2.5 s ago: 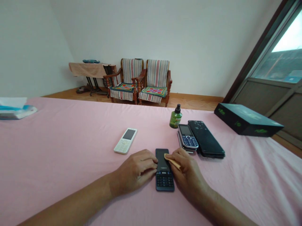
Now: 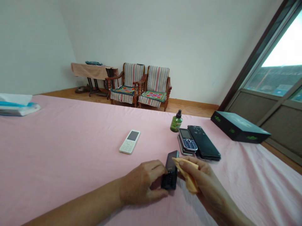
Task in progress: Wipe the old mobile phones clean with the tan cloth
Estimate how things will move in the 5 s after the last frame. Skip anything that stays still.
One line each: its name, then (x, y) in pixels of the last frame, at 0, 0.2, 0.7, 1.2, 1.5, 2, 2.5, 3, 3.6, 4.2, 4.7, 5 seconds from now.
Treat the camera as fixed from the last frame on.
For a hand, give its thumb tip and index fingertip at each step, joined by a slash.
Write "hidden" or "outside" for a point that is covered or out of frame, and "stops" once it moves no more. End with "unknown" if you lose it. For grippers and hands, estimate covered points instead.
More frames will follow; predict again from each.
black keypad phone: (171, 170) (166, 163) (164, 160) (167, 157) (167, 158) (166, 160) (160, 157) (160, 157) (160, 157) (159, 155) (160, 155) (164, 155)
tan cloth: (187, 172) (178, 170) (182, 151) (169, 168) (164, 177) (173, 164) (185, 156) (179, 158) (179, 156) (179, 156) (176, 160) (176, 159)
left hand: (167, 195)/(168, 182) (163, 185)/(165, 173) (160, 169)/(161, 171) (160, 170)/(160, 174) (158, 169)/(158, 169) (159, 170)/(162, 170) (149, 158)/(148, 163) (149, 157)/(148, 162) (150, 157)/(150, 162) (149, 154)/(149, 158) (150, 154)/(153, 154) (152, 163)/(157, 159)
right hand: (178, 161)/(174, 166) (168, 159)/(166, 166) (177, 150)/(174, 149) (168, 167)/(159, 164) (164, 176)/(153, 171) (172, 162)/(164, 156) (181, 153)/(177, 149) (175, 155)/(173, 163) (177, 153)/(172, 157) (177, 154)/(172, 156) (177, 159)/(173, 164) (176, 159)/(173, 165)

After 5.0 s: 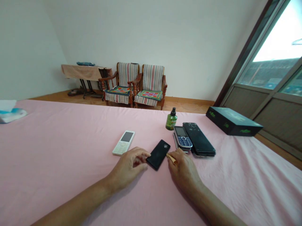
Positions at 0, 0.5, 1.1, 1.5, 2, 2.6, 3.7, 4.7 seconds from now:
black keypad phone: (158, 154) (154, 156) (155, 160) (154, 159) (153, 159) (151, 155) (156, 159) (158, 161)
tan cloth: (171, 158) (168, 165) (164, 146) (164, 160) (166, 169) (161, 167) (163, 163) (170, 156)
left hand: (146, 164)/(152, 159) (148, 172)/(149, 169) (151, 175)/(150, 173) (152, 175)/(150, 174) (152, 177)/(154, 165) (154, 170)/(154, 163) (151, 173)/(156, 170) (151, 174)/(156, 173)
right hand: (171, 158)/(168, 164) (165, 161)/(163, 169) (163, 146)/(161, 153) (164, 160)/(162, 167) (161, 165)/(159, 173) (155, 160)/(154, 171) (162, 164)/(153, 158) (169, 156)/(162, 149)

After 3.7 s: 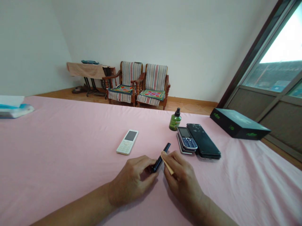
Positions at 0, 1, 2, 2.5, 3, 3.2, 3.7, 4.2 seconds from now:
black keypad phone: (160, 159) (162, 162) (159, 159) (158, 161) (160, 158) (160, 158) (160, 160) (163, 170)
tan cloth: (167, 164) (174, 156) (170, 165) (178, 172) (157, 165) (154, 167) (169, 177) (175, 157)
left hand: (155, 173)/(161, 170) (155, 174)/(160, 173) (151, 166)/(159, 162) (152, 168)/(157, 162) (155, 169)/(159, 163) (155, 168)/(158, 161) (155, 172)/(160, 168) (160, 191)/(164, 185)
right hand: (166, 164)/(158, 158) (173, 156)/(166, 149) (168, 165)/(159, 155) (173, 169)/(167, 159) (165, 181)/(155, 164) (161, 183)/(149, 168) (167, 175)/(159, 167) (172, 155)/(167, 155)

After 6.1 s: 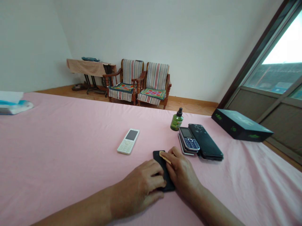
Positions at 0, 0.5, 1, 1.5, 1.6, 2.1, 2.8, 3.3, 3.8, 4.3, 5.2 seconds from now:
tan cloth: (165, 158) (167, 156) (170, 158) (171, 156) (169, 155) (165, 156) (165, 157) (166, 154) (162, 160) (164, 181) (170, 158)
left hand: (163, 196)/(164, 193) (162, 191)/(168, 191) (160, 188)/(166, 192) (162, 189)/(167, 191) (162, 189)/(168, 190) (162, 189)/(167, 193) (164, 192)/(166, 194) (163, 192)/(165, 193) (162, 194)/(166, 189) (162, 195)/(166, 171) (163, 197)/(166, 175)
right hand: (167, 162)/(158, 157) (170, 159)/(159, 155) (171, 159)/(163, 160) (172, 158)/(165, 159) (170, 156)/(162, 154) (167, 158)/(160, 159) (168, 159)/(162, 161) (167, 156)/(159, 155) (164, 162)/(157, 166) (172, 188)/(159, 187) (170, 159)/(162, 160)

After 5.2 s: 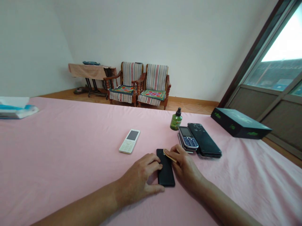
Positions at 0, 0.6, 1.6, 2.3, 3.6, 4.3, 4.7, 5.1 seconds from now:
tan cloth: (169, 156) (176, 185) (164, 159) (171, 191) (177, 173) (182, 162) (179, 161) (181, 159)
left hand: (163, 193)/(166, 172) (164, 194)/(166, 171) (162, 190)/(166, 169) (165, 199)/(167, 160) (162, 191)/(167, 164) (164, 189)/(172, 165) (167, 193)/(155, 176) (164, 183)/(159, 160)
right hand: (170, 157)/(162, 158) (176, 187)/(166, 187) (166, 159)/(156, 160) (176, 192)/(163, 196) (179, 176)/(173, 178) (178, 157)/(174, 159) (175, 160)/(170, 162) (179, 161)/(172, 160)

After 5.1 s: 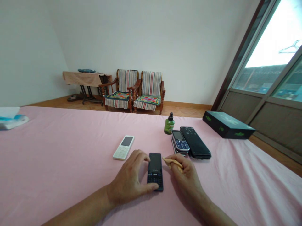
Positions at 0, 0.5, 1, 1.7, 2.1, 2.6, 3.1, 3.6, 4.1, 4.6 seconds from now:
black keypad phone: (155, 171) (155, 172) (179, 139) stops
tan cloth: (173, 163) (180, 161) (206, 148) (203, 148) (202, 148) (197, 150) (195, 152) (180, 163) (169, 162) (171, 173)
white keypad phone: (124, 148) (124, 148) (124, 148) (124, 148) (124, 148) (127, 146) (138, 156) (156, 171) (160, 179) (161, 180)
left hand: (157, 188)/(152, 165) (154, 198)/(162, 151) (182, 153)/(179, 126) (183, 152)/(183, 127) (184, 150)/(182, 125) (135, 146)/(130, 131) (139, 167)/(140, 147) (156, 197)/(156, 151) (158, 210)/(160, 157) (157, 212)/(161, 158)
right hand: (171, 164)/(164, 164) (180, 161)/(173, 159) (203, 148)/(197, 143) (202, 148)/(196, 144) (201, 148)/(195, 144) (194, 150)/(190, 147) (191, 151)/(187, 149) (179, 161)/(172, 160) (168, 162)/(162, 164) (171, 175)/(167, 180)

